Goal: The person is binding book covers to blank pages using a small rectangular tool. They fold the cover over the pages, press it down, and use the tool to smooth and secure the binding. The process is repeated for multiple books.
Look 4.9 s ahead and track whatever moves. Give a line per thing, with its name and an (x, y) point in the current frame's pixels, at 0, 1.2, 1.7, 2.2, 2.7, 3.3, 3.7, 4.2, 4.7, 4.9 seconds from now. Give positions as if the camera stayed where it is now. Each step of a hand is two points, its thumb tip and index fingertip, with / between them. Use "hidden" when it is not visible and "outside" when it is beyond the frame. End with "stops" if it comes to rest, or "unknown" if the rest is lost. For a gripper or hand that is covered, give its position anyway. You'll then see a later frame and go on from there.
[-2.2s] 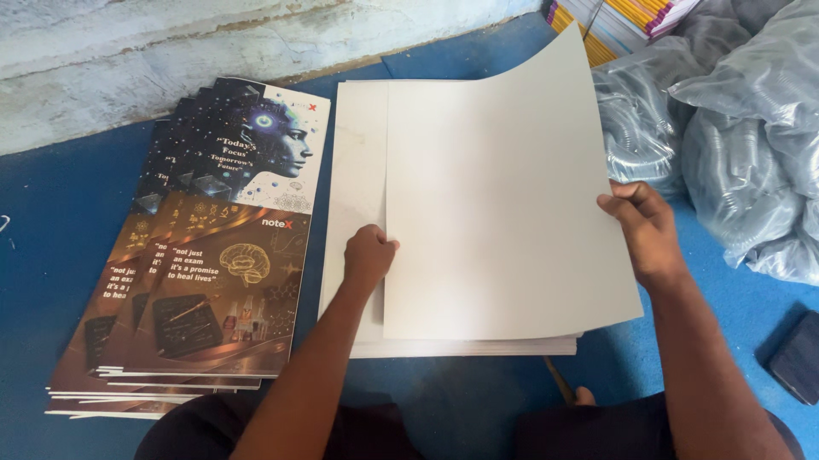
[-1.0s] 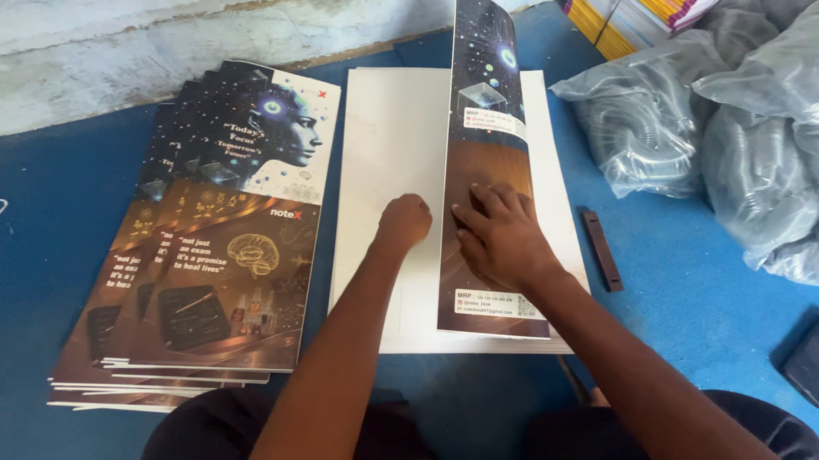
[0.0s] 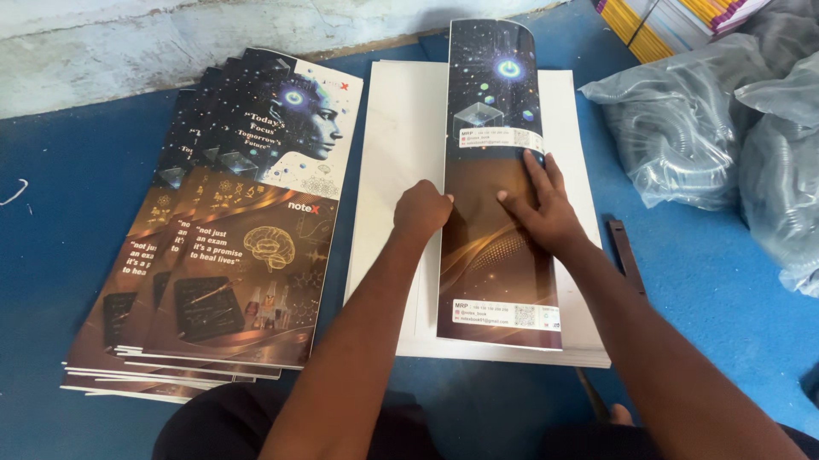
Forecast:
printed notebook cover sheet: (496, 198) (488, 203) (485, 203) (482, 208) (487, 201) (478, 196) stops
small dark rectangular creasing tool: (626, 258) (626, 258) (626, 258) (626, 258) (626, 258) (626, 258) (626, 258) (633, 264) (616, 221) (555, 217)
left hand: (451, 198)/(432, 200) (428, 207)/(418, 200) (436, 212)/(417, 197) (445, 232)/(445, 205) (479, 251)/(452, 192) (466, 251)/(452, 186) stops
right hand: (501, 196)/(531, 153) (480, 211)/(508, 164) (477, 212)/(506, 165) (474, 215)/(499, 174) (477, 219)/(499, 181) (576, 209)/(570, 190) (616, 247)/(614, 217) (630, 276)/(634, 231) (620, 243)/(621, 205) (572, 240)/(556, 213)

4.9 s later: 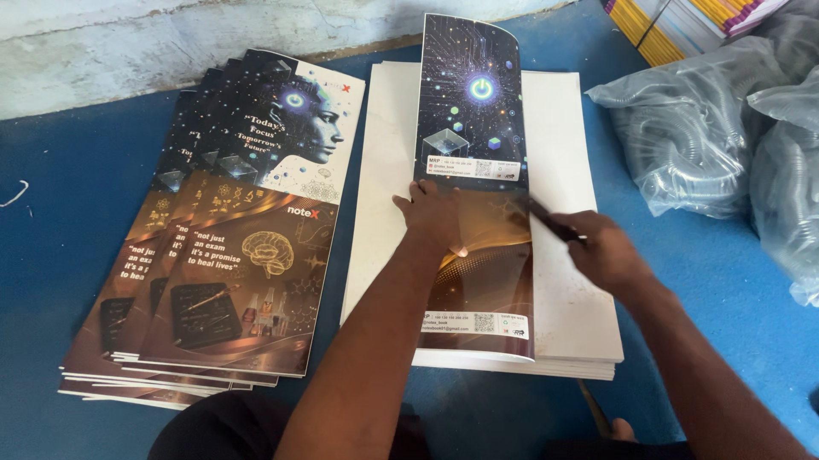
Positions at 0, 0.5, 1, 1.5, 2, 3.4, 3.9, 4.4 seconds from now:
printed notebook cover sheet: (475, 201) (473, 200) (474, 196) (471, 197) (471, 191) (470, 184) (473, 191) (472, 190)
small dark rectangular creasing tool: (553, 222) (511, 222) (510, 190) (506, 153) (506, 118) (509, 74) (510, 114) (506, 147)
right hand: (570, 247)/(554, 219) (541, 240)/(509, 222) (532, 213)/(508, 194) (530, 176)/(508, 158) (529, 147)/(508, 126) (535, 95)/(517, 83) (537, 134)/(519, 119) (519, 169)/(513, 153)

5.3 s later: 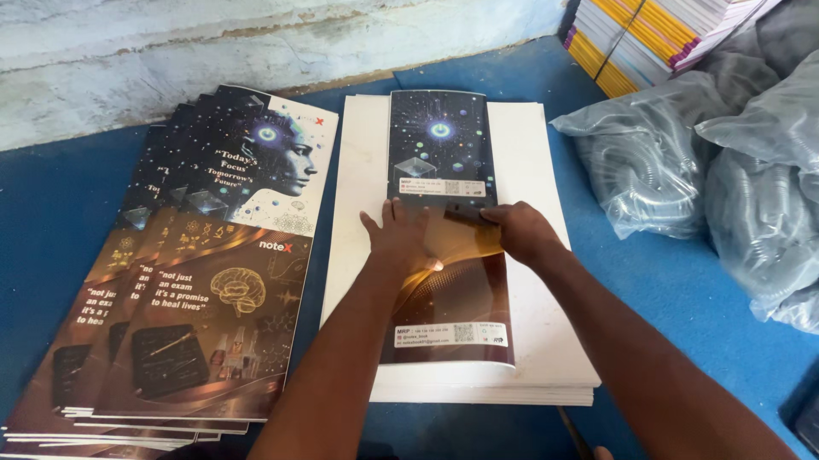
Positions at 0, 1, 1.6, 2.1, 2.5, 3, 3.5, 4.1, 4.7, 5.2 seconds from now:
printed notebook cover sheet: (444, 215) (439, 201) (440, 201) (439, 202) (438, 202) (439, 203) (439, 207) (439, 213) (435, 228) (436, 234)
small dark rectangular creasing tool: (476, 217) (475, 208) (480, 234) (478, 253) (478, 277) (480, 312) (485, 350) (498, 354) (589, 275) (599, 296)
left hand: (438, 271)/(424, 207) (416, 261)/(421, 199) (417, 244)/(417, 199) (416, 235)/(418, 197) (417, 258)/(417, 199) (412, 255)/(416, 198) (412, 256)/(417, 200) (406, 260)/(414, 208) (422, 261)/(411, 228) (411, 287)/(414, 238)
right hand: (506, 228)/(483, 211) (498, 228)/(480, 203) (515, 246)/(483, 227) (515, 261)/(485, 241) (517, 285)/(484, 266) (523, 330)/(482, 298) (532, 362)/(486, 333) (539, 353)/(505, 335) (595, 295)/(593, 268) (555, 292)/(558, 268)

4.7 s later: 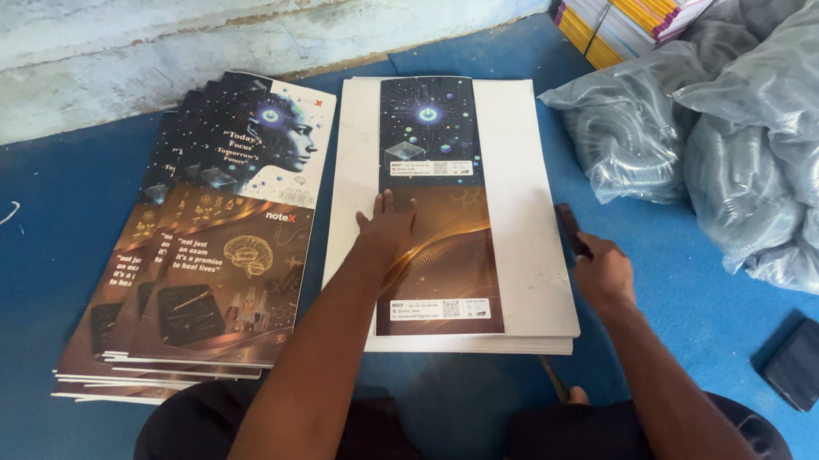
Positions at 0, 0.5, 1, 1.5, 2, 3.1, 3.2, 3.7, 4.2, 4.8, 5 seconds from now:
printed notebook cover sheet: (434, 198) (435, 204) (436, 203) (433, 198) (417, 183) (279, 177) (269, 179) (253, 191) (248, 192) stops
small dark rectangular creasing tool: (575, 235) (580, 252) stops
left hand: (422, 228)/(412, 199) (412, 252)/(414, 208) (404, 242)/(403, 232) (497, 248)/(438, 203) (454, 218)/(446, 175) (243, 181)/(258, 164) (226, 184)/(244, 174) (220, 221)/(211, 195) (207, 232)/(204, 209) (338, 257)/(322, 230) (348, 265)/(327, 237)
right hand: (583, 257)/(583, 233) (545, 254)/(550, 233) (503, 261)/(505, 248) (520, 241)/(483, 246) (511, 239)/(488, 241) (535, 264)/(566, 240) (535, 266)/(570, 244) (535, 269)/(556, 261) (535, 266)/(562, 252) (540, 264)/(568, 250) (541, 264)/(568, 247)

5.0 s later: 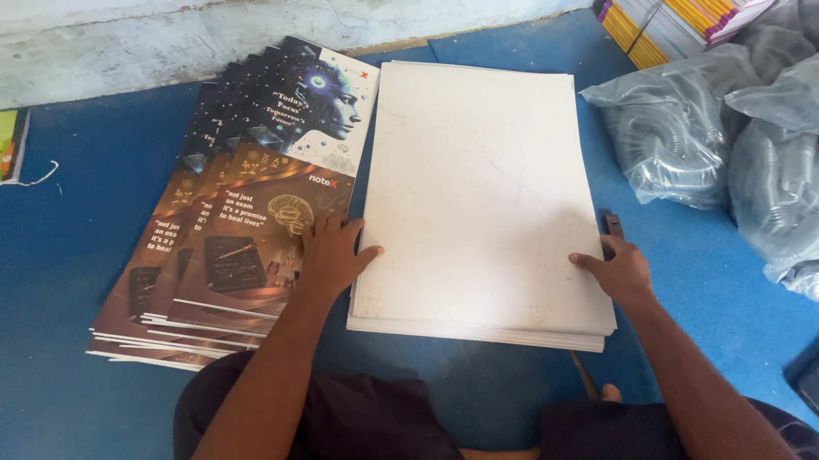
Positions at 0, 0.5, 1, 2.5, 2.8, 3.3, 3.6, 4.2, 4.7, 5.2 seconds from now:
printed notebook cover sheet: (480, 192) (483, 193) (489, 185) (548, 195) (543, 194) (529, 194) (528, 190) (501, 181) (489, 180) (486, 182)
left hand: (379, 251)/(359, 222) (378, 247)/(356, 221) (364, 213)/(355, 235) (433, 232)/(423, 225) (435, 230)/(426, 218) (434, 237)/(435, 241) (434, 231)/(434, 232) (451, 194)/(438, 203) (451, 200)/(439, 206) (450, 202)/(436, 207)
right hand: (570, 260)/(597, 246) (578, 251)/(603, 243) (601, 232)/(596, 227) (660, 184)/(634, 173) (641, 184)/(637, 162) (574, 207)/(576, 171) (522, 211)/(539, 167) (468, 227)/(479, 189) (477, 211)/(476, 187) (499, 199)/(533, 158)

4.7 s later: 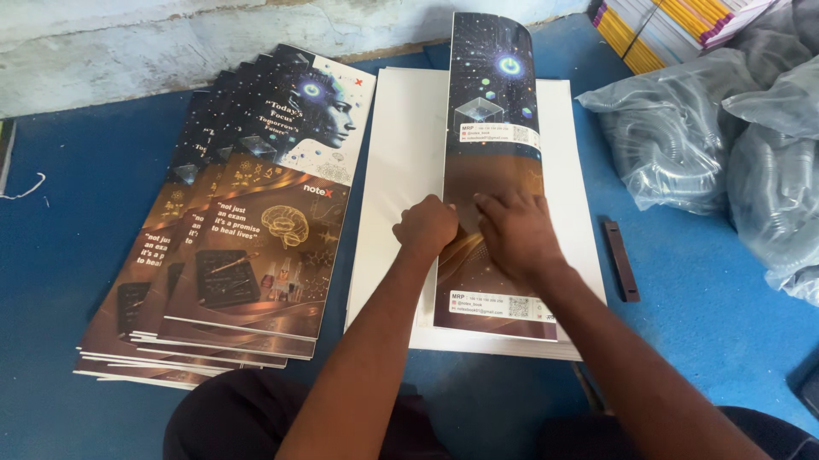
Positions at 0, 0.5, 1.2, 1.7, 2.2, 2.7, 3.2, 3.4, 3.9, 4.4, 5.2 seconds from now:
printed notebook cover sheet: (494, 189) (491, 191) (486, 196) (482, 197) (481, 201) (483, 201) (480, 204) (482, 203) (480, 202) (479, 199) (474, 197)
left hand: (452, 207)/(439, 213) (451, 209)/(436, 214) (441, 213)/(425, 210) (433, 215)/(421, 211) (431, 215)/(420, 211) (431, 207)/(427, 198) (451, 221)/(443, 206) (462, 245)/(444, 212) (463, 242)/(456, 193) (459, 248)/(458, 191) (453, 245)/(453, 191)
right hand: (480, 220)/(479, 195) (502, 207)/(536, 165) (488, 214)/(523, 169) (480, 216)/(516, 170) (479, 220)/(515, 175) (477, 223)/(511, 180) (475, 229)/(503, 188) (474, 231)/(501, 190) (471, 235)/(502, 190) (533, 205)/(547, 181) (613, 246)/(616, 228)

